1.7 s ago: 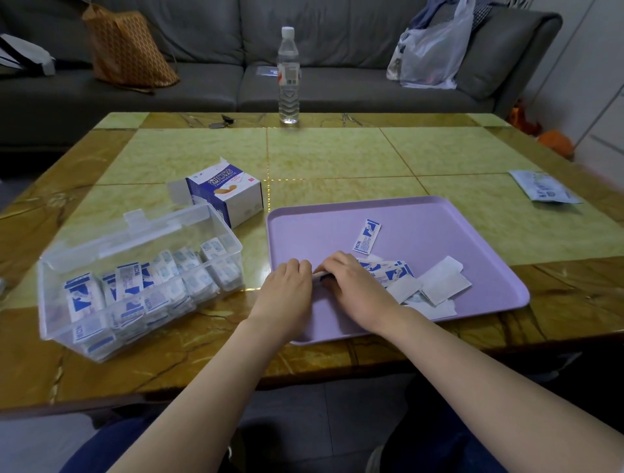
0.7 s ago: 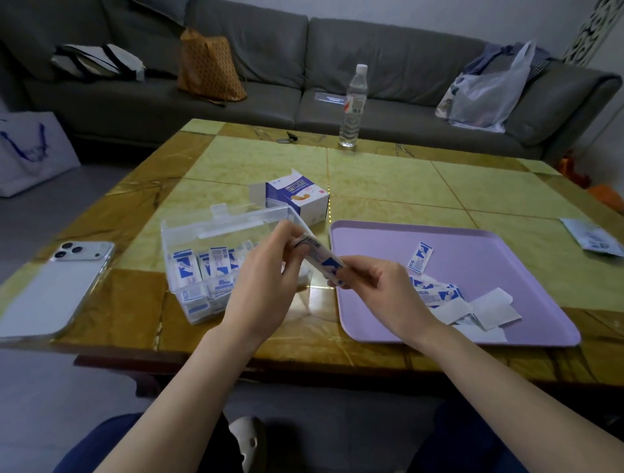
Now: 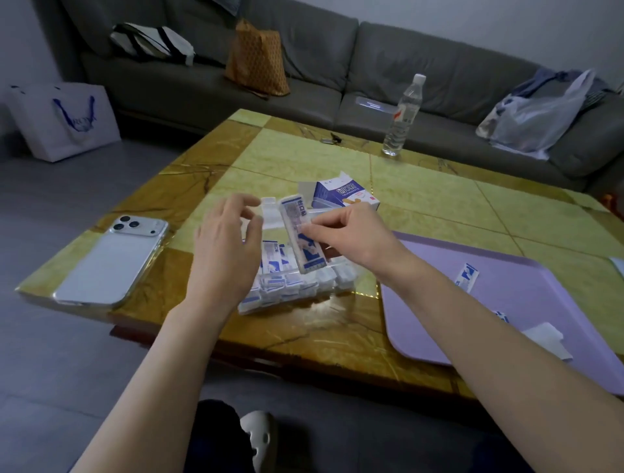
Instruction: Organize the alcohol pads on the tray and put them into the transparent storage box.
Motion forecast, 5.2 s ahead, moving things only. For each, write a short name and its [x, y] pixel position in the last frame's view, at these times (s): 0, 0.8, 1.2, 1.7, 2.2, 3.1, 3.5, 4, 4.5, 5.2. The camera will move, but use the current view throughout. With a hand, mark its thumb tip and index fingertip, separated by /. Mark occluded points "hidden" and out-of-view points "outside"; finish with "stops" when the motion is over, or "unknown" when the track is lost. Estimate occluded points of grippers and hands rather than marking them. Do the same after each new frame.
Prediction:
stack of blue and white pad packets: [303, 234] [270, 257] [267, 259] stops
stack of blue and white pad packets: [484, 317] [484, 317] [484, 317] [484, 317] [484, 317] [472, 317] [458, 280] [431, 278] [431, 290] [425, 298]
left hand: [259, 214]/[261, 200] [235, 236]/[222, 215] [234, 238]/[223, 215] [234, 239]/[223, 216] [316, 243]/[327, 222] [439, 322]/[432, 304] [447, 292]/[432, 256] [417, 273]/[415, 278] [426, 278]/[424, 288] [414, 299]/[419, 289]
right hand: [302, 226]/[300, 234] [269, 247]/[281, 258] [272, 243]/[272, 251] [276, 250]/[272, 258] [369, 226]/[362, 219] [466, 328]/[483, 321] [467, 273]/[486, 284] [449, 284]/[439, 273] [443, 293]/[436, 268] [444, 304]/[429, 277]

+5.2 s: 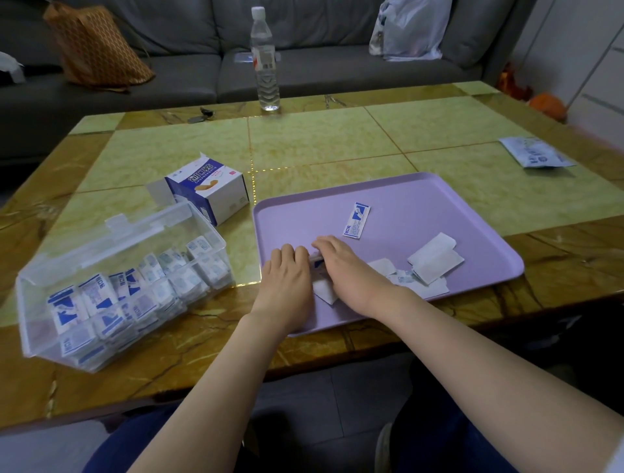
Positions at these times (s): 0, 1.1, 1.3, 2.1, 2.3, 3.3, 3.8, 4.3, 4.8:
stack of blue and white pad packets: [316, 259] [299, 240] [283, 249] [103, 253] [110, 265] [122, 289] [118, 291] [121, 289] [125, 288]
left hand: [299, 267]/[304, 254] [281, 233]/[289, 229] [268, 233]/[278, 229] [51, 257]/[53, 227] [23, 300]/[3, 265] [26, 295]/[6, 273] [28, 289]/[6, 272] [31, 290]/[7, 273] [72, 270]/[72, 232]
right hand: [331, 260]/[312, 237] [324, 247]/[312, 250] [309, 254]/[300, 254] [128, 230]/[141, 244] [128, 250]/[146, 258] [141, 277]/[150, 278] [135, 288]/[159, 281] [140, 276]/[154, 282] [141, 222]/[141, 217]

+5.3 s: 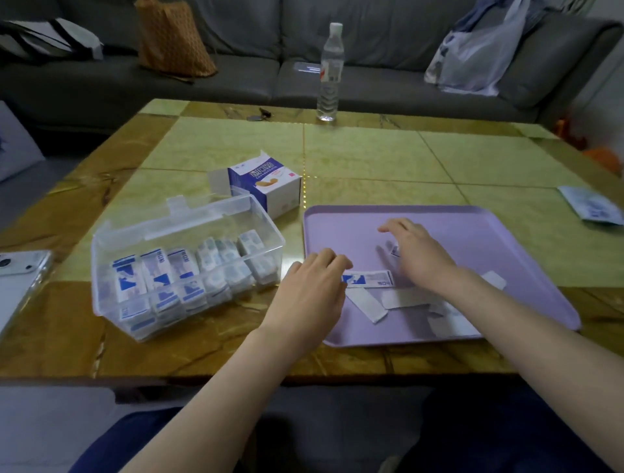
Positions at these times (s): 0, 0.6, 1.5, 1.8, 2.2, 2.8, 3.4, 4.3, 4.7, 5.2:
bunch of white-backed pad packets: [444, 307] [444, 307] [404, 295] [400, 295] [410, 286] [458, 276] [452, 289] [444, 279] [429, 251] [442, 256]
left hand: [348, 272]/[356, 251] [369, 298]/[354, 273] [359, 300]/[349, 279] [360, 302]/[358, 272] [363, 293]/[353, 286] [426, 286]/[415, 278] [417, 296]/[416, 284] [408, 290]/[392, 287] [394, 263]/[390, 269] [416, 254]/[406, 286]
right hand: [404, 245]/[380, 226] [422, 256]/[418, 246] [411, 305]/[407, 283] [411, 304]/[408, 287] [413, 285]/[420, 280] [445, 317]/[438, 286] [481, 298]/[468, 264] [478, 311]/[489, 293] [464, 260]/[472, 257] [397, 269]/[407, 260]

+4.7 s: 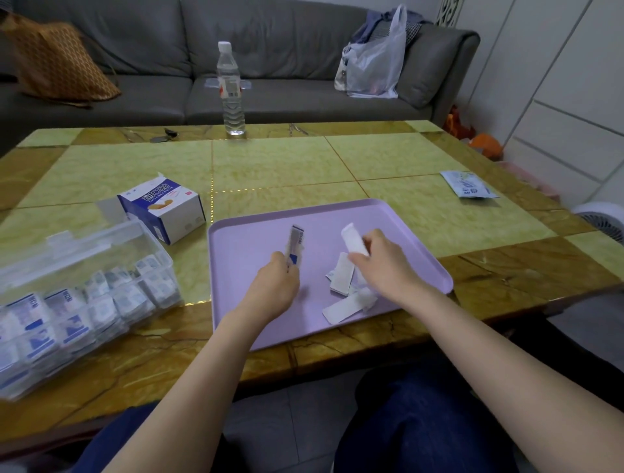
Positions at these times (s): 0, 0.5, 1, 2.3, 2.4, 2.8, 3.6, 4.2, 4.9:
bunch of white-backed pad packets: [294, 248] [300, 251] [287, 258] [287, 260] [288, 260] [302, 260] [297, 283] [287, 288] [286, 287]
left hand: [290, 264]/[288, 270] [303, 251]/[299, 283] [276, 255]/[278, 270] [276, 259]/[272, 277] [277, 258]/[271, 276] [291, 270]/[288, 283] [281, 287]/[284, 276] [265, 292]/[270, 280] [267, 282]/[273, 276]
right hand: [351, 249]/[359, 245] [292, 268]/[299, 258] [347, 275]/[323, 262] [345, 304]/[353, 282] [348, 305]/[358, 290] [294, 307]/[298, 278] [300, 291]/[294, 267] [307, 289]/[284, 270] [296, 282]/[284, 281]

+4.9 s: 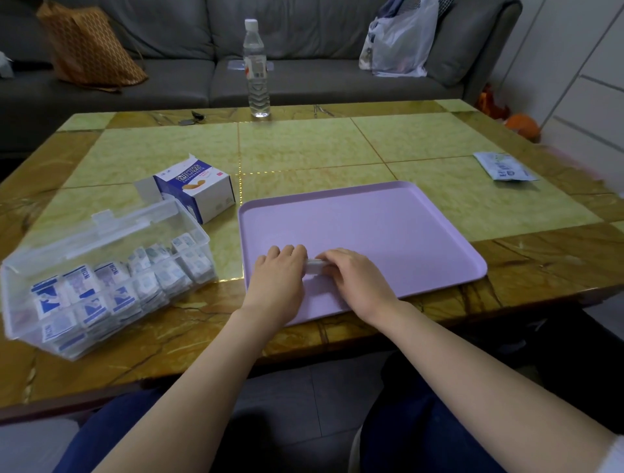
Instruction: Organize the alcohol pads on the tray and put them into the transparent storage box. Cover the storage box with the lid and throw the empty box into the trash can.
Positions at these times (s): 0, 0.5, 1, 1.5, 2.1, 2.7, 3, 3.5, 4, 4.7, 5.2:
bunch of white-backed pad packets: [316, 266] [296, 259] [220, 260] [131, 220] [130, 249] [101, 269] [107, 276] [104, 282] stops
left hand: [298, 261]/[303, 255] [284, 243]/[285, 247] [207, 235]/[206, 235] [21, 254]/[4, 226] [7, 282]/outside [6, 280]/outside [10, 282]/outside [19, 282]/outside [17, 282]/outside [6, 261]/[15, 260] [12, 262]/outside
right hand: [326, 262]/[314, 260] [307, 266]/[298, 261] [227, 254]/[222, 248] [139, 219]/[148, 225] [135, 249]/[155, 250] [113, 266]/[126, 264] [114, 275]/[130, 270] [107, 272]/[121, 275] [118, 270]/[127, 277] [92, 283]/[105, 288] [105, 294]/[112, 298]

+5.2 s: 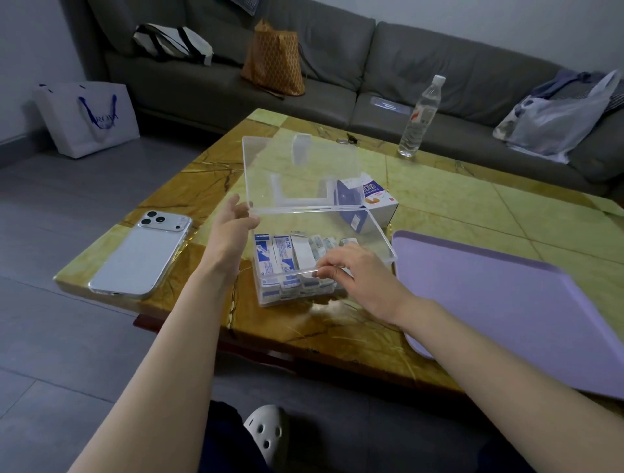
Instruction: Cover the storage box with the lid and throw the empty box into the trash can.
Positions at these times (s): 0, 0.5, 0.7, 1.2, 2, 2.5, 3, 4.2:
transparent storage box with hinged lid: [314, 250] [316, 249] [309, 252] [309, 251] [294, 202] [298, 197] [300, 209] hidden
blue and white cardboard box: [367, 201] [367, 201] [367, 201] [367, 201] [368, 202] [378, 195] [502, 239] outside
left hand: [254, 216]/[235, 192] [252, 230]/[273, 203] [240, 242]/[275, 233] [268, 242]/[276, 239] [285, 237]/[296, 211] [301, 236]/[317, 207] [438, 314]/[433, 301] outside
right hand: [316, 268]/[313, 273] [333, 275]/[329, 265] [350, 258]/[349, 248] [332, 271]/[331, 240] [365, 213]/[397, 190] [375, 204]/[409, 186] [503, 253]/[550, 240] outside

